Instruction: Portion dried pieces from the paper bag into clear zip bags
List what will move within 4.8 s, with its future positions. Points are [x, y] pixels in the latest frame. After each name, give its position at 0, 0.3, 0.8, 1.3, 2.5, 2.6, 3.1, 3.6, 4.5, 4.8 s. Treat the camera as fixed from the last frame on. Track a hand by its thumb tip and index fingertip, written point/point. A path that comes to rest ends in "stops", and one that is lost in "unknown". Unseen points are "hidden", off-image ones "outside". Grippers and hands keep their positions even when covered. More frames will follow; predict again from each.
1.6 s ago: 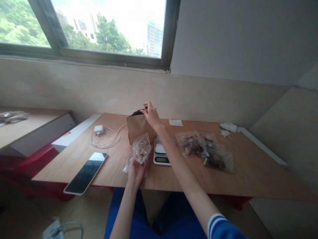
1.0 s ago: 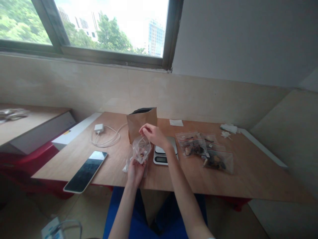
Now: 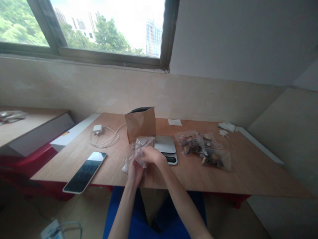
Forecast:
clear zip bag: [143, 149] [138, 147] [139, 147] [139, 146] [163, 161] [166, 162] [163, 161] [148, 159] [142, 158] [142, 157]
small pale dried piece: hidden [140, 150] [142, 111] [143, 109] hidden hidden hidden hidden hidden hidden
left hand: [137, 154]/[140, 151] [136, 155]/[137, 149] [137, 156]/[137, 148] [137, 156]/[137, 148] [143, 153]/[143, 151] [145, 152]/[145, 150] [152, 151]/[155, 158] [136, 149]/[139, 156] [133, 151]/[131, 151] [132, 154]/[130, 148]
right hand: [143, 159]/[141, 159] [140, 152]/[140, 149] [144, 112]/[145, 114] [145, 109]/[144, 109] [170, 149]/[170, 148] [172, 149]/[173, 149] [170, 148]/[170, 146] [148, 164]/[149, 157] [182, 157]/[182, 151] [182, 158]/[184, 152]

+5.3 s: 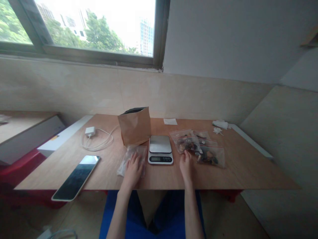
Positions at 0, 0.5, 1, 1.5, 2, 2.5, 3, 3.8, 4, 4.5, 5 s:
clear zip bag with small white label: [186, 144] [166, 144] [139, 155] [147, 157] [152, 152] [149, 155] [150, 157] [155, 153] [153, 153] [152, 154] [154, 156]
left hand: [142, 162]/[142, 156] [145, 153]/[149, 150] [138, 152]/[145, 151] [149, 155]/[143, 142] [154, 156]/[154, 157] [150, 155]/[151, 162] [151, 158]/[149, 165] [144, 153]/[153, 151] [139, 151]/[151, 149] [143, 154]/[144, 149] [148, 154]/[145, 146]
right hand: [183, 154]/[181, 149] [175, 152]/[170, 143] [155, 164]/[146, 162] [153, 156]/[151, 154] [158, 152]/[155, 152] [152, 158]/[148, 156] [158, 156]/[159, 160] [169, 147]/[166, 151] [166, 149]/[164, 147] [159, 152]/[157, 147] [157, 152]/[156, 146]

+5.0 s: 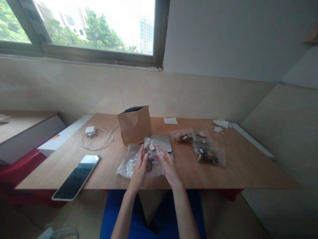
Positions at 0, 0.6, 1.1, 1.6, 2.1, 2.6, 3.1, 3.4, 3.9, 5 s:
clear zip bag with small white label: [154, 155] [156, 157] [156, 159] [153, 159] [145, 158] [141, 156] [136, 151] stops
handful of brown dried pieces: hidden hidden hidden hidden [153, 159] [157, 153] [160, 150] [154, 137] [138, 105] hidden
left hand: [147, 153]/[145, 145] [151, 156]/[153, 150] [152, 158]/[153, 156] [149, 155]/[148, 151] [143, 152]/[144, 151] [136, 150]/[139, 147] [132, 156]/[134, 150] stops
right hand: [157, 152]/[156, 145] [158, 152]/[156, 149] [157, 152]/[155, 151] [156, 154]/[155, 152] [155, 155]/[155, 152] [160, 151]/[160, 150] [163, 149]/[163, 149] [154, 133]/[155, 133] [137, 105]/[137, 104] [136, 107]/[143, 108]

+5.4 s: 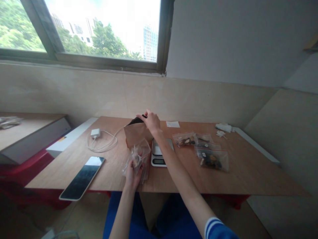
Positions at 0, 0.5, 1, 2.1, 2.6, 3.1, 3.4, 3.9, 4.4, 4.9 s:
clear zip bag with small white label: [140, 155] [141, 155] [143, 154] [153, 157] [152, 156] [148, 154] [142, 151] stops
handful of tan and dark dried pieces: hidden hidden hidden [154, 162] [154, 162] [158, 158] [159, 156] [152, 119] [136, 112] [138, 111]
left hand: [136, 159]/[138, 154] [136, 159]/[138, 153] [137, 160]/[138, 151] [147, 160]/[147, 157] [146, 158]/[146, 156] [142, 157]/[141, 154] [137, 158]/[138, 155] stops
right hand: [137, 114]/[143, 117] [143, 117]/[142, 118] [148, 155]/[147, 152] [149, 159]/[149, 155] [148, 161]/[148, 157] [156, 156]/[157, 153] [159, 153]/[160, 151] [150, 118]/[150, 116] [135, 113]/[133, 111] [137, 111]/[136, 107]

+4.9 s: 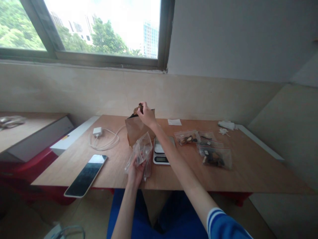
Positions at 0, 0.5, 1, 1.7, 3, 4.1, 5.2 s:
clear zip bag with small white label: [142, 149] [143, 149] [143, 149] [143, 150] [153, 153] [154, 153] [144, 154]
left hand: [138, 156]/[139, 153] [138, 156]/[139, 153] [138, 156]/[139, 153] [138, 156]/[138, 153] [145, 155]/[145, 152] [144, 154]/[145, 150] [139, 154]/[142, 150]
right hand: [139, 108]/[138, 104] [138, 108]/[136, 106] [137, 114]/[133, 114] [146, 117]/[142, 116] [148, 159]/[144, 154] [148, 160]/[145, 155] [143, 110]/[139, 109]

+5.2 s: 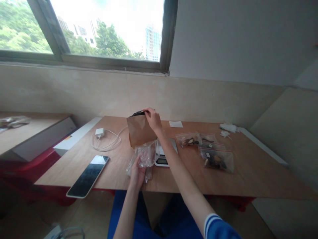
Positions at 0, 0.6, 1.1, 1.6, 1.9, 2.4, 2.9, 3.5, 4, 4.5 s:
clear zip bag with small white label: [146, 155] [145, 157] [147, 156] [154, 155] [158, 155] [158, 156] [155, 162] [153, 164] [156, 161] [146, 159]
left hand: [141, 156]/[143, 152] [141, 156]/[143, 152] [139, 158]/[140, 154] [144, 157]/[145, 156] [148, 155]/[149, 154] [147, 147]/[153, 152] [148, 153]/[147, 148] [147, 155]/[142, 147] [154, 159]/[152, 157] unknown
right hand: [145, 111]/[142, 111] [153, 125]/[149, 122] [149, 153]/[157, 145] [157, 153]/[160, 146] [162, 153]/[164, 149] [163, 154]/[163, 150] [159, 157]/[158, 153] [162, 151]/[157, 155] [166, 150]/[161, 152] [154, 168]/[152, 165]

